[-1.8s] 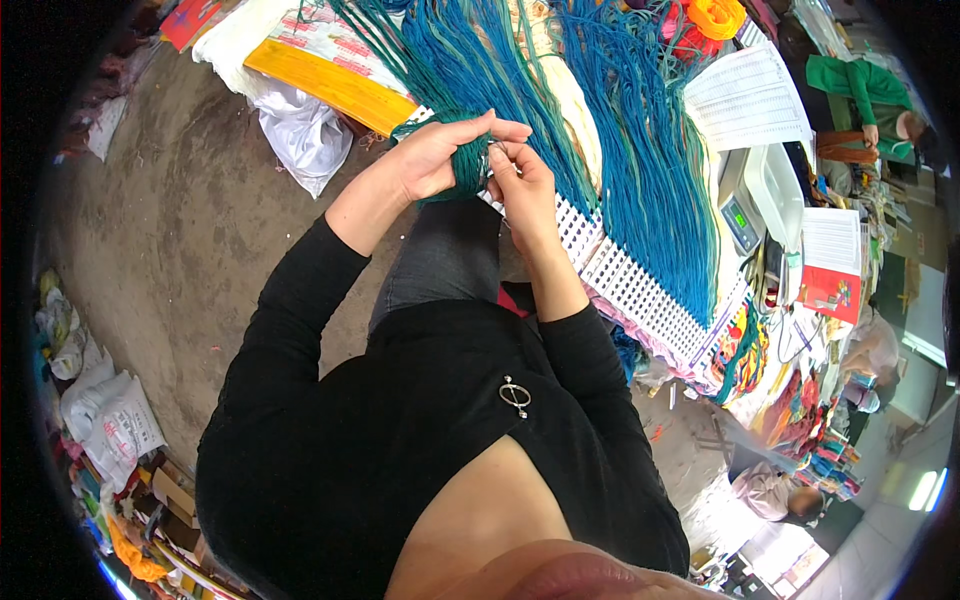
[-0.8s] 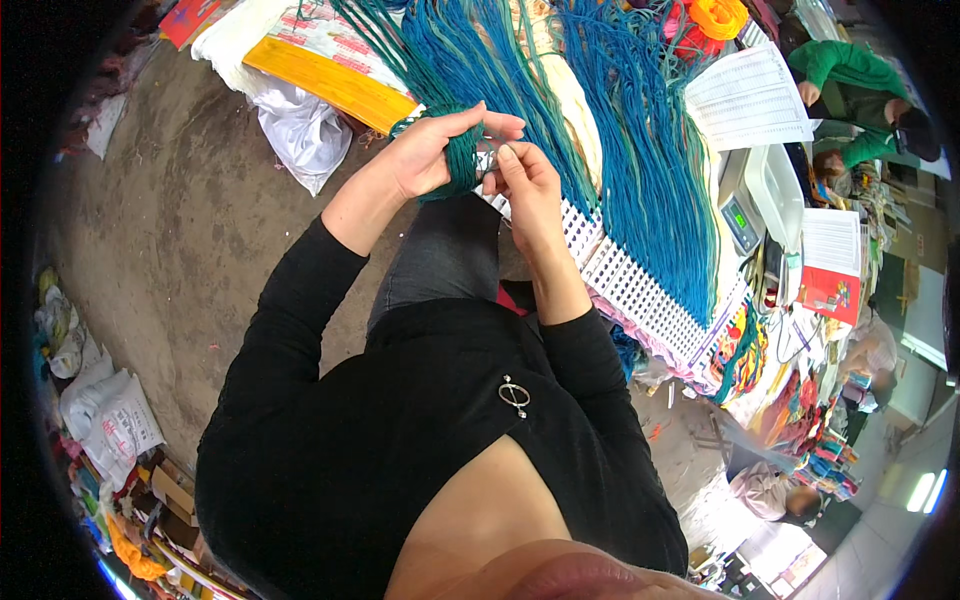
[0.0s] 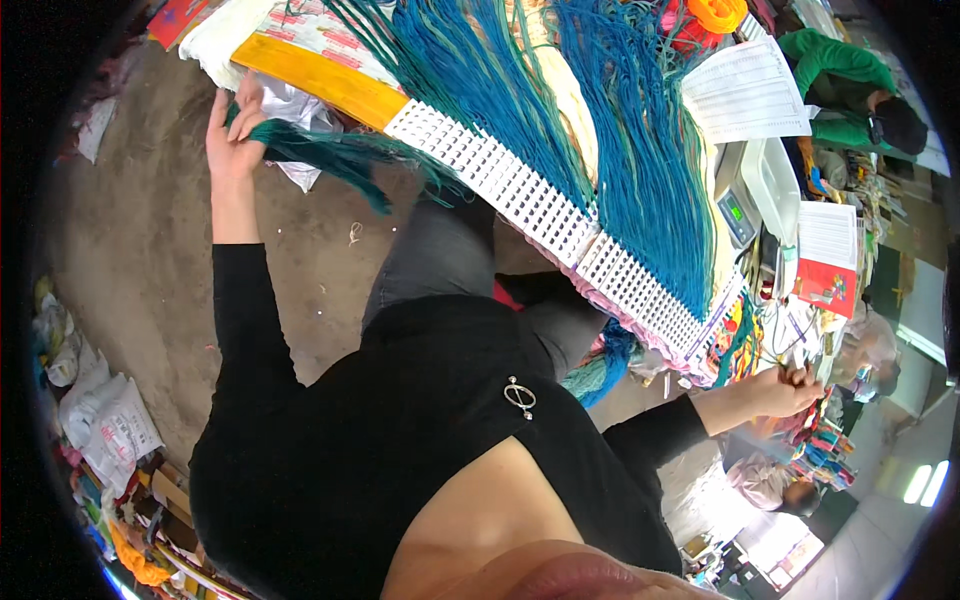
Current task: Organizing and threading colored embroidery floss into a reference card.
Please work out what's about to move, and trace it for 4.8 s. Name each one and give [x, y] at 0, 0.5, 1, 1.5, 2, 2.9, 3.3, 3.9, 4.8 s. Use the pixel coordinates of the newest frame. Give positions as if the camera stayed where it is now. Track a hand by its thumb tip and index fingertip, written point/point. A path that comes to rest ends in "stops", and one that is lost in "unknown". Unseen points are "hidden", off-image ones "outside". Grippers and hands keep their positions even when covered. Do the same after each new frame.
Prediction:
dark teal floss bundle: [307, 147] [416, 160] [420, 123] [431, 143] [355, 130] [457, 158] [462, 157] [330, 157] [422, 128]
white perforated floss card: [498, 175] [492, 175] [490, 179] [491, 175] [492, 170] [566, 230] [566, 230] [566, 230] [493, 183]
teal floss strand: [542, 207] [592, 235] [603, 247] [499, 142] hidden hidden hidden hidden hidden
teal floss strand: hidden hidden hidden hidden hidden [487, 145] [489, 148] [515, 197] [607, 245]
left hand: [223, 98]/[250, 75] [483, 134]/[479, 151] [488, 143]/[483, 151] [485, 129]/[482, 135] [372, 13]/[385, 30] [476, 101]/[516, 120] [482, 101]/[522, 123] [262, 104]/[275, 102] [497, 149]/[499, 156]
right hand: [819, 375]/[813, 377] [511, 152]/[504, 157] [504, 147]/[499, 152] [506, 151]/[501, 158] [516, 153]/[506, 157] [502, 147]/[489, 152] [499, 148]/[488, 158] [807, 300]/[805, 306] [514, 155]/[509, 162]

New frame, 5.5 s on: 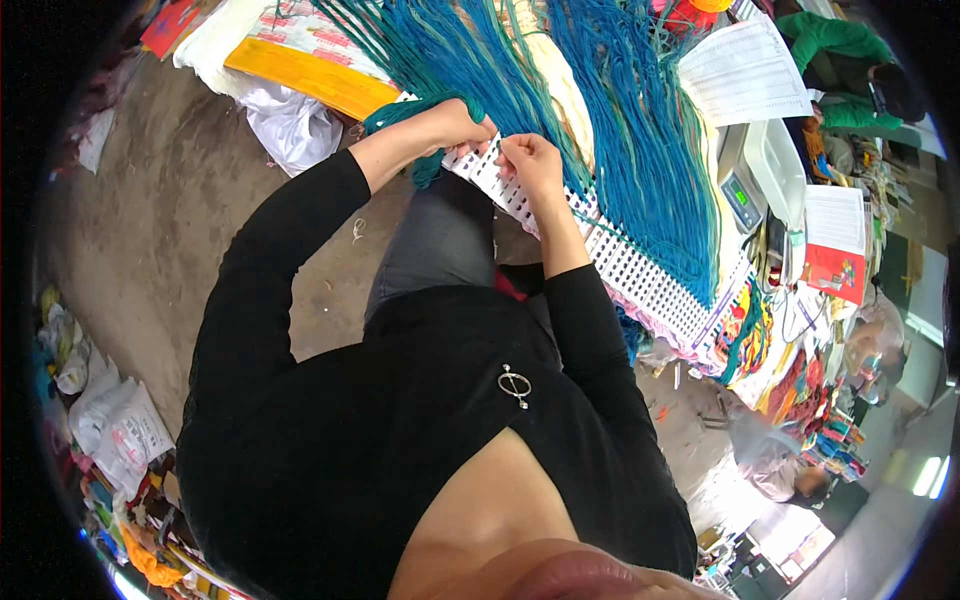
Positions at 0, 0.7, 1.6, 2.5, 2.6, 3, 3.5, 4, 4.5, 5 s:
dark teal floss bundle: [413, 120] [411, 118] [332, 117] [440, 144] [437, 142] [354, 146] [336, 134] [278, 139] [434, 147] [427, 120]
teal floss strand: hidden hidden hidden [482, 135] [479, 132] [504, 182] [553, 208] [569, 210] [585, 212] [590, 216]
left hand: [489, 137]/[492, 138] [485, 115]/[476, 128] outside/[354, 6] [459, 81]/[501, 103] [455, 79]/[497, 102] [284, 91]/[304, 92] [284, 63]/[327, 55] [264, 94]/[291, 80] [499, 137]/[495, 152] [497, 130]/[493, 138]
right hand: [505, 142]/[505, 146] [502, 145]/[503, 149] [503, 146]/[499, 152] [505, 143]/[495, 150] [503, 145]/[492, 152] [795, 263]/[789, 266] [768, 244]/[771, 237] [785, 262]/[796, 257] [517, 148]/[511, 151] [510, 148]/[511, 153]

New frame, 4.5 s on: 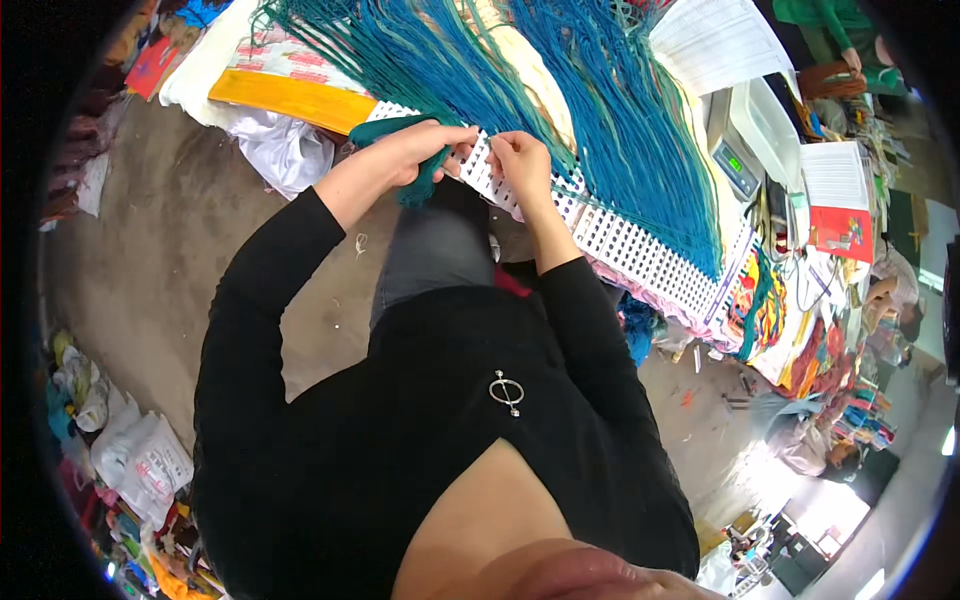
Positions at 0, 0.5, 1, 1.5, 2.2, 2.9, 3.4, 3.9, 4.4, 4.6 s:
dark teal floss bundle: [413, 150] [403, 125] [419, 144] [374, 117] [402, 152] [435, 172] [427, 169] [420, 169] [365, 191] [307, 194]
teal floss strand: [573, 196] [578, 199] [482, 134] hidden hidden hidden hidden hidden hidden hidden
teal floss strand: hidden hidden hidden hidden hidden [482, 165] [474, 165] [466, 162] [511, 172] [524, 180]
left hand: [474, 131]/[474, 148] [473, 126]/[470, 135] [465, 113]/[457, 125] [413, 43]/[440, 66] [429, 136]/[457, 140] [439, 118]/[484, 131] [430, 111]/[474, 126] [424, 109]/[468, 127] [306, 140]/[308, 150] [212, 183]/[221, 164]
right hand: [496, 141]/[491, 145] [490, 143]/[491, 147] [492, 142]/[489, 148] [495, 142]/[488, 152] [449, 170]/[444, 167] [508, 169]/[496, 182] [506, 174]/[493, 187] [499, 174]/[489, 187] [751, 204]/[741, 193] [860, 331]/[847, 325]

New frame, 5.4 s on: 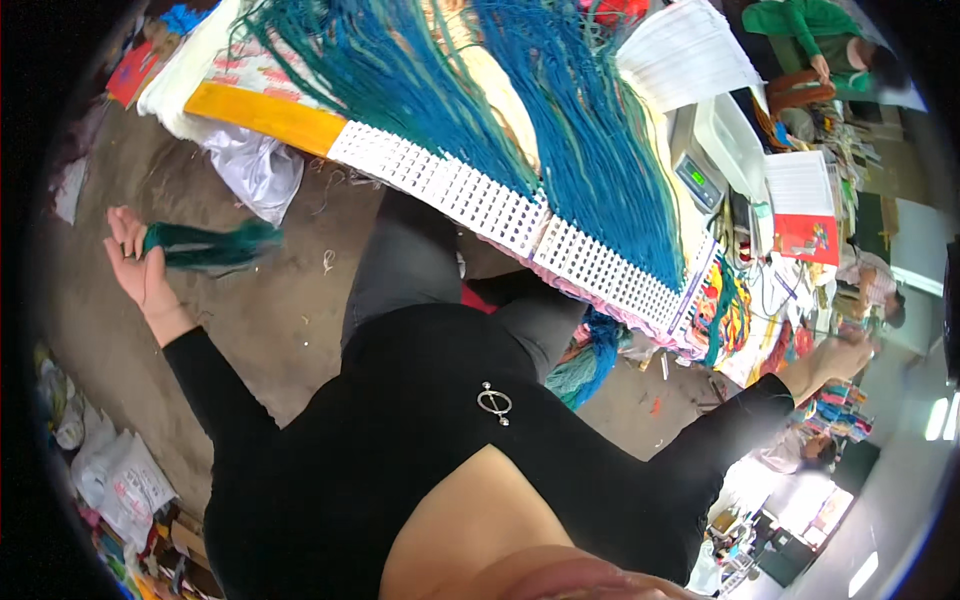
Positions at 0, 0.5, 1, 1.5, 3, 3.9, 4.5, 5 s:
dark teal floss bundle: [202, 244] [378, 203] [386, 162] [345, 173] [435, 211] [275, 205] [402, 188] [375, 156]
white perforated floss card: [446, 184] [452, 184] [451, 187] [436, 182] [433, 184] [433, 184] [468, 206] [466, 208]
teal floss strand: [531, 228] [555, 243] [530, 208] [441, 156] hidden hidden hidden hidden
left hand: [108, 245]/[116, 213] [419, 142]/[434, 154] [453, 163]/[458, 169] [367, 80]/[381, 86] [453, 162]/[491, 180] [170, 183]/[190, 160] [438, 153]/[450, 173] [463, 169]/[462, 179]
right hand: [855, 323]/[857, 321] [480, 169]/[476, 170] [469, 166]/[465, 169] [460, 169]/[459, 175] [459, 198]/[453, 205] [788, 285]/[798, 280] [479, 176]/[472, 181] [471, 170]/[467, 175]

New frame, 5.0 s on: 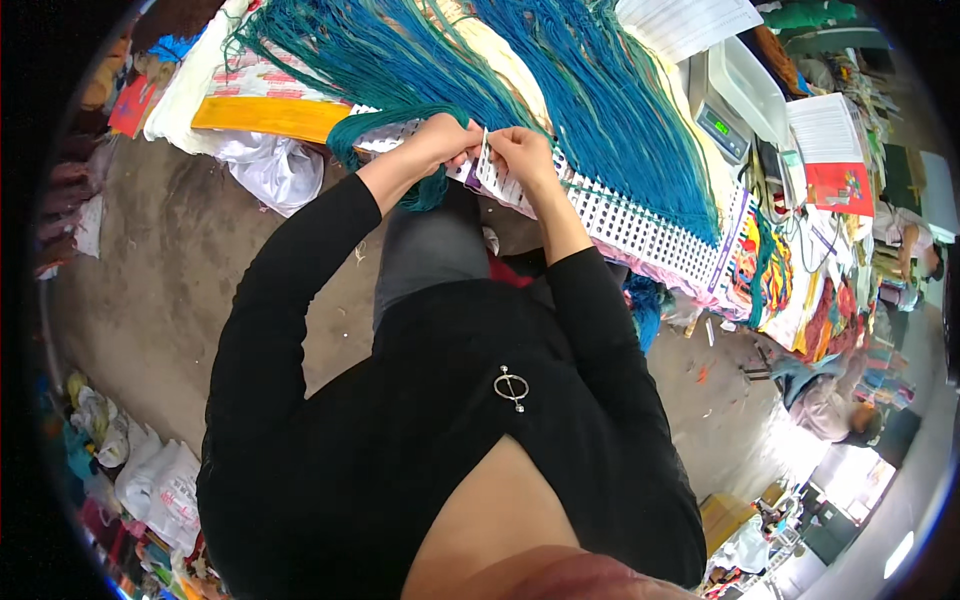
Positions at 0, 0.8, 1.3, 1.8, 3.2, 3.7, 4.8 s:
dark teal floss bundle: [393, 132] [339, 118] [411, 166] [445, 171] [408, 160] [411, 135] [338, 128]
white perforated floss card: [486, 168] [460, 157] [499, 158] [499, 158] [493, 164] [488, 176] [463, 148]
left hand: [483, 136]/[483, 147] [332, 27]/[348, 29] [437, 132]/[469, 143] [457, 117]/[500, 135] [464, 130]/[479, 144] [492, 141]/[492, 153] [369, 17]/[385, 30]
right hand: [492, 137]/[489, 143] [489, 140]/[484, 147] [431, 170]/[427, 171] [470, 157]/[466, 164] [517, 147]/[513, 148] [505, 142]/[500, 147] [511, 146]/[504, 156]

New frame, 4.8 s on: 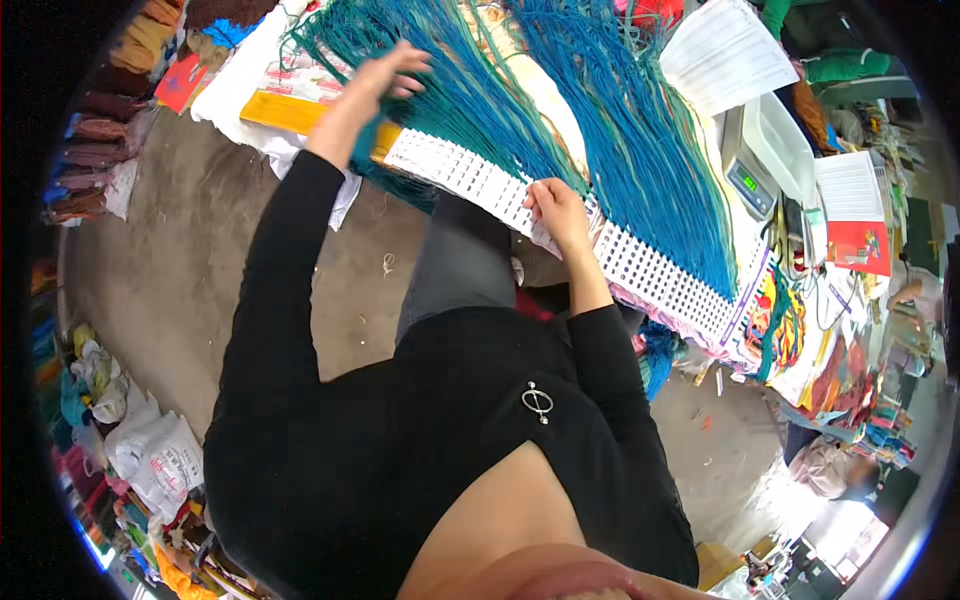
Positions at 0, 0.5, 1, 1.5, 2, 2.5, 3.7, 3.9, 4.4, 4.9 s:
dark teal floss bundle: [372, 150] [304, 138] [244, 45] [441, 133] [489, 151] [312, 68] [413, 141] [440, 141] [379, 86] [479, 150]
white perforated floss card: [492, 186] [475, 190] [469, 188] [501, 225] [501, 225] [501, 225] [502, 203] [523, 222] [499, 195] [518, 215]
teal floss strand: hidden hidden hidden hidden [549, 150] hidden [627, 267] [634, 269] hidden hidden
left hand: [410, 43]/[423, 57] [268, 18]/[296, 19] unknown
right hand: [538, 185]/[531, 194] [529, 185]/[523, 193] [537, 184]/[531, 190] [538, 164]/[530, 165] [578, 165]/[569, 167] [843, 346]/[840, 343] [538, 189]/[537, 193] [542, 188]/[537, 195] [549, 187]/[538, 191] [549, 157]/[539, 165]

